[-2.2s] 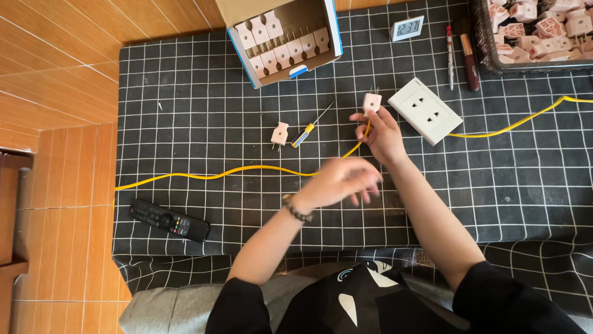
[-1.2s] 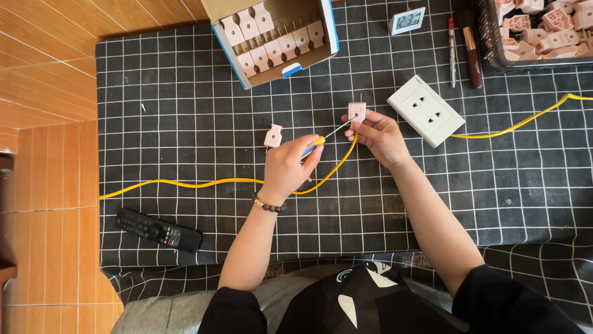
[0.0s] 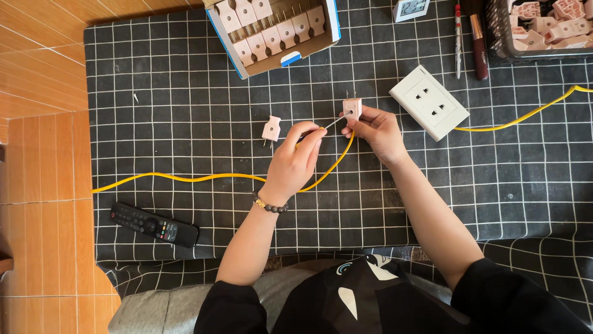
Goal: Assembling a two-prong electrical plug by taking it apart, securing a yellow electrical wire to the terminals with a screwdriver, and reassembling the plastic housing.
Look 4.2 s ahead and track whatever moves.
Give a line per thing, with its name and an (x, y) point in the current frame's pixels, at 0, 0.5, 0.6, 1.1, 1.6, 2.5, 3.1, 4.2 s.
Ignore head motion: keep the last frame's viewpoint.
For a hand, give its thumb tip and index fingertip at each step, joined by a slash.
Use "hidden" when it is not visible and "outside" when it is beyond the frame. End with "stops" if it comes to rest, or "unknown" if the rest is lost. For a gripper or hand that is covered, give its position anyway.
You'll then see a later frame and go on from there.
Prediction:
left hand: (317, 142)/(324, 133) (312, 137)/(308, 133) (313, 134)/(311, 127) (307, 136)/(312, 123) (306, 130)/(309, 125) (306, 129)/(308, 133) (307, 135)/(311, 126) (309, 137)/(311, 124)

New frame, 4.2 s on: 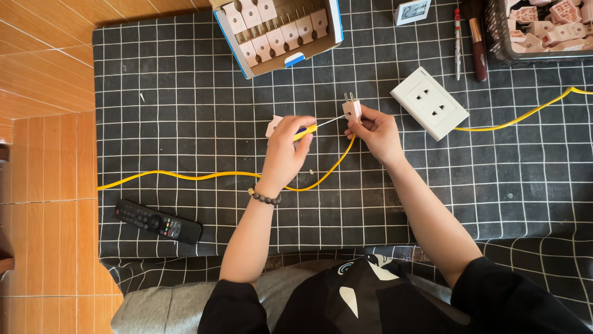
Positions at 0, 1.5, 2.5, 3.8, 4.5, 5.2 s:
yellow electrical wire: (240, 173) (236, 186) (239, 184) (241, 176) (240, 172) (241, 177)
pink plug housing half: (349, 111) (335, 127) (336, 124) (329, 137) stops
pink plug housing half: (357, 109) (348, 126) (357, 108) (360, 103) stops
brass plug prong: hidden (346, 113) (345, 118) (366, 106) (372, 97) (365, 110)
brass plug prong: hidden hidden (343, 128) (359, 111) (360, 101) (357, 109)
left hand: (313, 133)/(315, 120) (338, 140)/(334, 115) (336, 140)/(333, 114) (327, 147)/(336, 126) (309, 142)/(315, 117) (299, 120)/(299, 106)
right hand: (349, 124)/(353, 105) (353, 123)/(338, 124) (352, 126)/(358, 97) (371, 110)/(357, 104) (375, 103)/(363, 101) (372, 111)/(362, 107)

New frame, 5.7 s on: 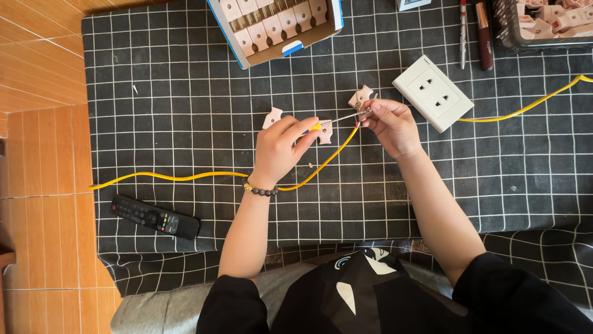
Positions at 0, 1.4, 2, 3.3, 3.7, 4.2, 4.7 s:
brass plug prong: (370, 105) (361, 113) (370, 108) (365, 114) stops
left hand: (316, 133)/(318, 122) (302, 123)/(306, 127) (314, 138)/(318, 124) (318, 135)/(320, 117) (313, 135)/(321, 116) (313, 131)/(318, 122) (307, 129)/(313, 130)
right hand: (375, 103)/(365, 102) (361, 112)/(359, 111) (374, 106)/(366, 106) (368, 108)/(364, 109) stops

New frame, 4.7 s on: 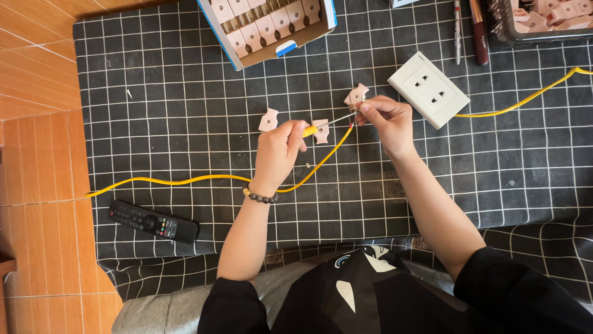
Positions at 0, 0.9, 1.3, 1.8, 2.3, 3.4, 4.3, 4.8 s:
yellow and blue screwdriver: (316, 129) (338, 147) (336, 148) (333, 146) (340, 159) (316, 129) (314, 126) (315, 123)
brass plug prong: (359, 109) (366, 104) (364, 105) (352, 108) (344, 114) stops
brass plug prong: (353, 106) (354, 97) (351, 97) (345, 94) (360, 101) (360, 111) stops
left hand: (303, 127)/(309, 128) (332, 152)/(329, 144) (329, 152)/(328, 144) (326, 149)/(326, 141) (331, 157)/(333, 152) (309, 137)/(312, 126) (305, 133)/(311, 118) (301, 127)/(307, 120)
right hand: (361, 104)/(357, 106) (372, 97)/(364, 96) (369, 98)/(363, 97) (354, 109)/(355, 107) (368, 97)/(359, 107) (366, 105)/(363, 104) (359, 108)/(360, 106) (360, 105)/(361, 104)

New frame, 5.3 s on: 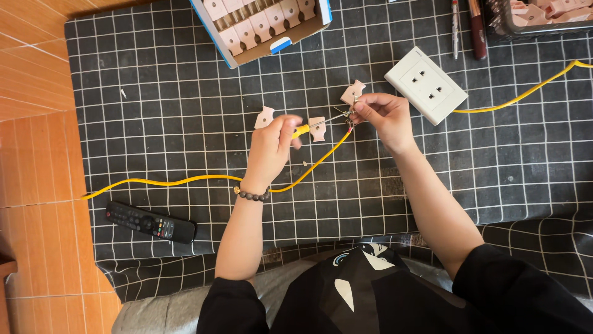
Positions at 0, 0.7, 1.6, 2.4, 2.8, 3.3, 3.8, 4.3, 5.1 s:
yellow and blue screwdriver: (309, 128) (310, 131) (285, 114) stops
yellow electrical wire: (231, 178) (230, 180) (231, 182) (191, 182) stops
brass plug prong: (341, 111) (341, 111) (341, 111) (341, 111) (341, 111) (341, 111) (332, 121) stops
brass plug prong: (355, 104) (354, 104) (361, 94) (361, 94) (339, 122) (323, 131) stops
left hand: (292, 122)/(301, 122) (304, 132)/(307, 124) (341, 154)/(340, 140) (239, 117)/(233, 104) (295, 120)/(299, 108) (313, 133)/(319, 129) (312, 130)/(317, 129) stops
right hand: (355, 104)/(356, 103) (355, 103)/(355, 103) (362, 98)/(360, 100) (363, 96)/(361, 98) (340, 121)/(339, 112) (348, 111)/(349, 106) (335, 127)/(335, 120) (315, 148)/(315, 132) (335, 128)/(336, 118)

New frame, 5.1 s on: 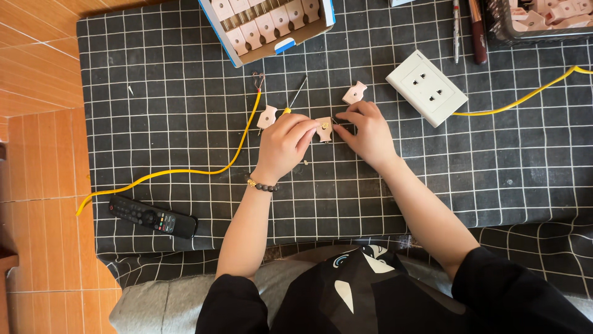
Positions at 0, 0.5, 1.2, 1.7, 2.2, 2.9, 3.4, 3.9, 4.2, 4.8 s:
brass plug prong: (322, 127) (321, 124) (324, 128) (330, 132) (330, 132) (336, 140) (341, 150) (353, 118) (360, 109) (357, 112)
left hand: (312, 125)/(318, 125) (312, 125)/(317, 124) (315, 128)/(320, 127) (323, 135)/(328, 132) (323, 134)/(328, 130) (326, 137)/(331, 135) (332, 143)/(337, 143) (288, 123)/(281, 113) (282, 138)/(282, 121) (283, 113)/(288, 104)
right hand: (337, 127)/(339, 117) (342, 134)/(342, 122) (344, 129)/(346, 117) (332, 140)/(336, 129) (332, 138)/(335, 128) (349, 113)/(331, 126) (340, 140)/(336, 154) (356, 114)/(344, 115) (364, 106)/(350, 105) (361, 107)/(351, 107)

